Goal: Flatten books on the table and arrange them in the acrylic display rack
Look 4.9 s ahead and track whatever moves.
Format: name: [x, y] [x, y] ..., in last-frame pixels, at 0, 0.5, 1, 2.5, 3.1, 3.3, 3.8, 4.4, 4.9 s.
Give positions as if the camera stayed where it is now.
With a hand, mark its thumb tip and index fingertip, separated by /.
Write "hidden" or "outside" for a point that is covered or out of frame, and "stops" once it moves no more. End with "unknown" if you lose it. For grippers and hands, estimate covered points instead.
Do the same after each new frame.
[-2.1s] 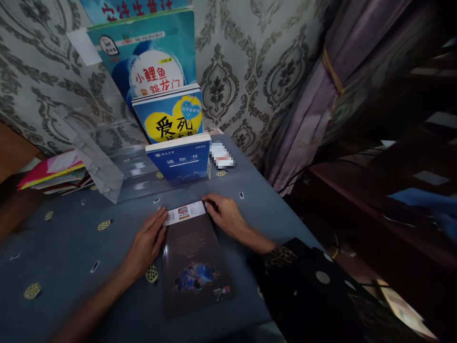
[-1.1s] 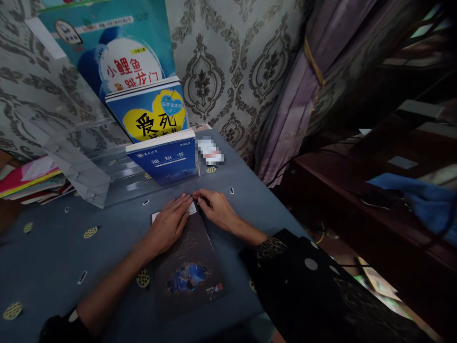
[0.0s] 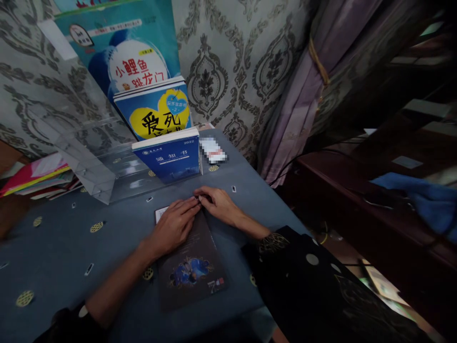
paperback with blue illustrated front and brown back cover: [187, 251] [187, 251] [187, 251] [180, 247] [179, 257] [177, 253] [178, 244] [177, 240] [177, 240]
left hand: [192, 216]/[205, 207] [197, 230]/[211, 219] [205, 260]/[222, 248] [222, 275]/[233, 259] [170, 332]/[200, 279] [189, 310]/[205, 269] [220, 277]/[211, 218] [219, 266]/[215, 206] [219, 264]/[218, 218]
right hand: [200, 197]/[191, 195] [199, 198]/[191, 199] [199, 199]/[191, 199] [190, 207]/[180, 205] [187, 215]/[177, 213] [186, 215]/[178, 216] [208, 193]/[202, 198] [207, 196]/[205, 205] [206, 197]/[203, 204]

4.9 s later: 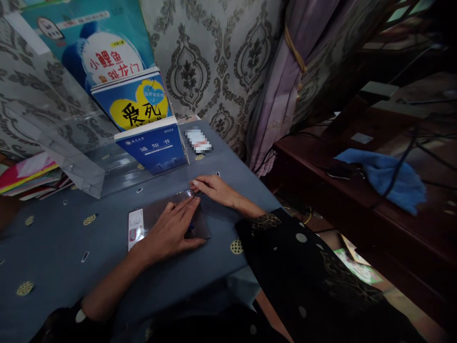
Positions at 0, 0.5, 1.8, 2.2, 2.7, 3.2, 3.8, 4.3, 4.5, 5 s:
paperback with blue illustrated front and brown back cover: [168, 223] [168, 223] [168, 223] [168, 223] [168, 223] [168, 223] [168, 223] [168, 223] [168, 223] [164, 214]
left hand: [204, 239]/[202, 199] [205, 238]/[207, 219] [201, 273]/[206, 242] [180, 283]/[185, 250] [156, 287]/[163, 258] [149, 286]/[155, 259] [151, 282]/[157, 254] [162, 257]/[160, 224] [162, 255]/[164, 227] [145, 243]/[163, 227]
right hand: [190, 182]/[189, 190] [190, 183]/[189, 191] [192, 216]/[185, 195] [193, 232]/[185, 206] [182, 261]/[171, 231] [168, 295]/[156, 256] [197, 273]/[180, 244] [198, 267]/[180, 243] [196, 256]/[182, 236] [195, 226]/[181, 210]

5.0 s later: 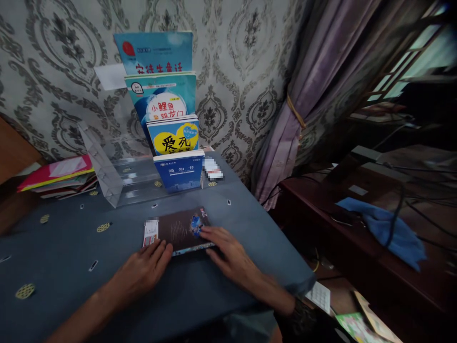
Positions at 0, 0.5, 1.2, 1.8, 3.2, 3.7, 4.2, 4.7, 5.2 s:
paperback with blue illustrated front and brown back cover: [178, 232] [165, 226] [176, 247] stops
right hand: [209, 248]/[198, 230] [198, 210]/[203, 185] [191, 224]/[187, 214] [199, 214]/[192, 203] [192, 212]/[183, 200] [194, 216]/[185, 205] [196, 221]/[186, 211] [199, 227]/[188, 218] [203, 234]/[190, 225]

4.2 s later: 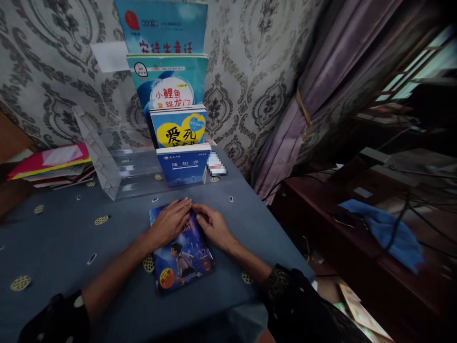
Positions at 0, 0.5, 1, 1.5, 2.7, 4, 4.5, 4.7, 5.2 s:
left hand: [188, 215]/[195, 204] [191, 224]/[198, 211] [192, 232]/[201, 219] [194, 237]/[203, 224] [206, 272]/[215, 252] [159, 331]/[172, 299] [157, 332]/[170, 297] [156, 326]/[173, 295] [163, 257]/[169, 239]
right hand: [198, 217]/[188, 207] [201, 224]/[190, 214] [205, 231]/[192, 221] [207, 235]/[194, 226] [222, 263]/[208, 253] [197, 302]/[179, 295] [181, 319]/[168, 283] [200, 301]/[187, 269] [193, 258]/[187, 231]

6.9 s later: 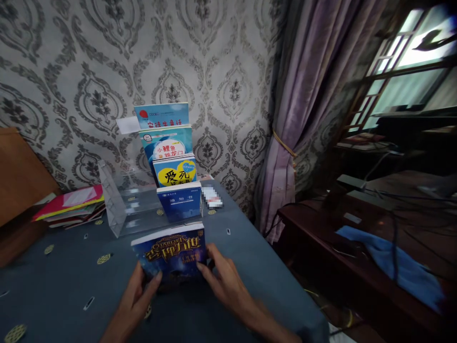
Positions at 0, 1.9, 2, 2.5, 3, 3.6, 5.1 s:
paperback with blue illustrated front and brown back cover: [174, 257] [188, 259] [184, 250] [180, 227] [179, 206] [179, 185] [183, 200]
left hand: [160, 270]/[158, 256] [166, 279]/[161, 257] [165, 272]/[161, 252] [170, 234]/[172, 219] [169, 212]/[171, 206] [168, 196]/[167, 194] [169, 200]/[162, 198]

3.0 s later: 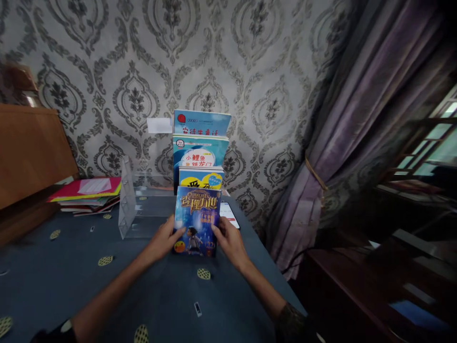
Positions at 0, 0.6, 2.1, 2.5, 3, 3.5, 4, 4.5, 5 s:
paperback with blue illustrated front and brown back cover: [196, 222] [200, 197] [199, 214] stops
left hand: [184, 226]/[186, 218] [185, 207]/[184, 204] [184, 211]/[176, 206] [183, 209]/[178, 203] [183, 206]/[179, 199] [183, 206]/[182, 198] [186, 200]/[180, 186] [188, 198]/[181, 181] [188, 197]/[182, 181]
right hand: [211, 223]/[211, 224] [214, 207]/[213, 206] [215, 213]/[216, 199] [215, 214]/[214, 201] [215, 207]/[221, 192] [215, 201]/[220, 186] [214, 197]/[220, 183] [214, 189]/[220, 176] [214, 189]/[220, 176]

